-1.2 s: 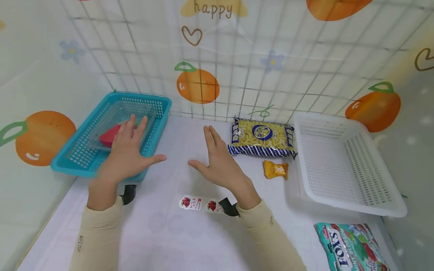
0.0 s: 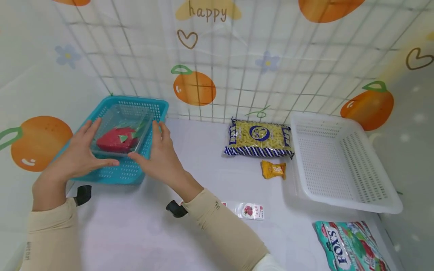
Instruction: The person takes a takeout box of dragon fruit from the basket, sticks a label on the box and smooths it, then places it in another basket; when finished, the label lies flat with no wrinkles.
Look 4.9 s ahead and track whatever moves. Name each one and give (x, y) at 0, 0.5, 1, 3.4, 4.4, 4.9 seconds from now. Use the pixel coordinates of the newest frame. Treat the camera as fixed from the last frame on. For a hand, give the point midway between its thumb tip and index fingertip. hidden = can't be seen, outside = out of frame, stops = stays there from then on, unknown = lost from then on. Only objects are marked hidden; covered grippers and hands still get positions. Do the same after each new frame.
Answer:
right hand: (141, 136) (127, 134) (119, 130) (128, 140) stops

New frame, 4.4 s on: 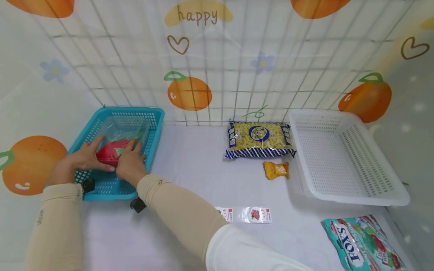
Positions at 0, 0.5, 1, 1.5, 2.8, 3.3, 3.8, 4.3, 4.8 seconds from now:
clear takeout box with dragon fruit: (122, 141) (121, 141) (122, 141) (121, 141) (114, 137) (111, 135) (112, 135) (117, 135) (128, 137)
left hand: (108, 152) (107, 152) (107, 151) (108, 150) (103, 147) (99, 145) (98, 144) (104, 143) (117, 147)
right hand: (126, 154) (125, 155) (125, 153) (123, 151) (117, 148) (113, 146) (113, 147) (121, 147) (134, 150)

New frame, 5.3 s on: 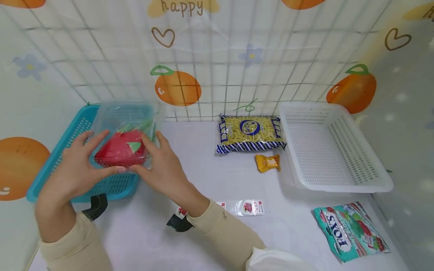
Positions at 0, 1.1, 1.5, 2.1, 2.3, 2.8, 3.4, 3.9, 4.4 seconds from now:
clear takeout box with dragon fruit: (126, 136) (146, 141) (149, 140) (159, 137) (164, 136) (171, 135) (176, 136) (178, 137) (180, 138)
left hand: (115, 148) (136, 157) (139, 158) (149, 153) (152, 151) (160, 150) (165, 149) (168, 149) (170, 149)
right hand: (135, 150) (155, 158) (159, 157) (169, 154) (172, 152) (180, 150) (184, 149) (187, 150) (189, 150)

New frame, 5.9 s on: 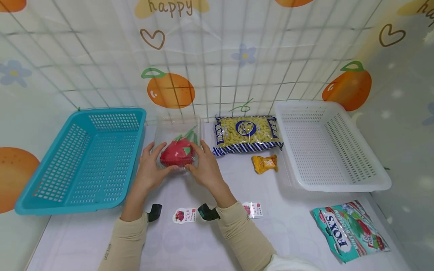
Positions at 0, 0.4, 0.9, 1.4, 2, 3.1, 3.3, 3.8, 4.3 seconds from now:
right hand: (188, 154) (188, 154) (189, 154) (189, 153) (190, 154) (190, 154) (191, 154) (193, 155) (213, 163)

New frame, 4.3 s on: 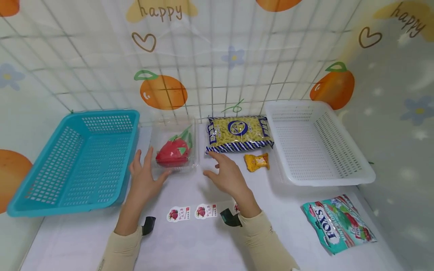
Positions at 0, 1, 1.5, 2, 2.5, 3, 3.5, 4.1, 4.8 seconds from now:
white label backing strip: (214, 211) (214, 211) (215, 212) (215, 213) (212, 213) (208, 213) (208, 195) (216, 190) (218, 192)
dragon fruit label sticker: (206, 211) (206, 211) (207, 213) (207, 213) (206, 213) (203, 211) (209, 194) (217, 186) (218, 188)
left hand: (159, 161) (183, 211) (184, 217) (184, 217) (178, 215) (171, 206) (189, 164) (217, 155) (219, 155)
right hand: (205, 162) (234, 203) (236, 211) (236, 211) (235, 211) (234, 214) (228, 226) (214, 227) (225, 175)

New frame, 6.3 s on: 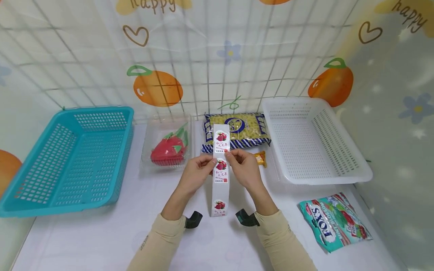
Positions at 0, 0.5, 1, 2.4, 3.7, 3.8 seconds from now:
white label backing strip: (221, 172) (219, 177) (218, 182) (219, 192) (226, 201) (227, 201)
dragon fruit label sticker: (221, 171) (219, 171) (219, 170) (222, 182) (227, 177) (227, 177)
left hand: (216, 161) (215, 158) (215, 158) (220, 168) (218, 187) (217, 189)
right hand: (225, 154) (220, 154) (218, 157) (223, 172) (226, 172) (226, 172)

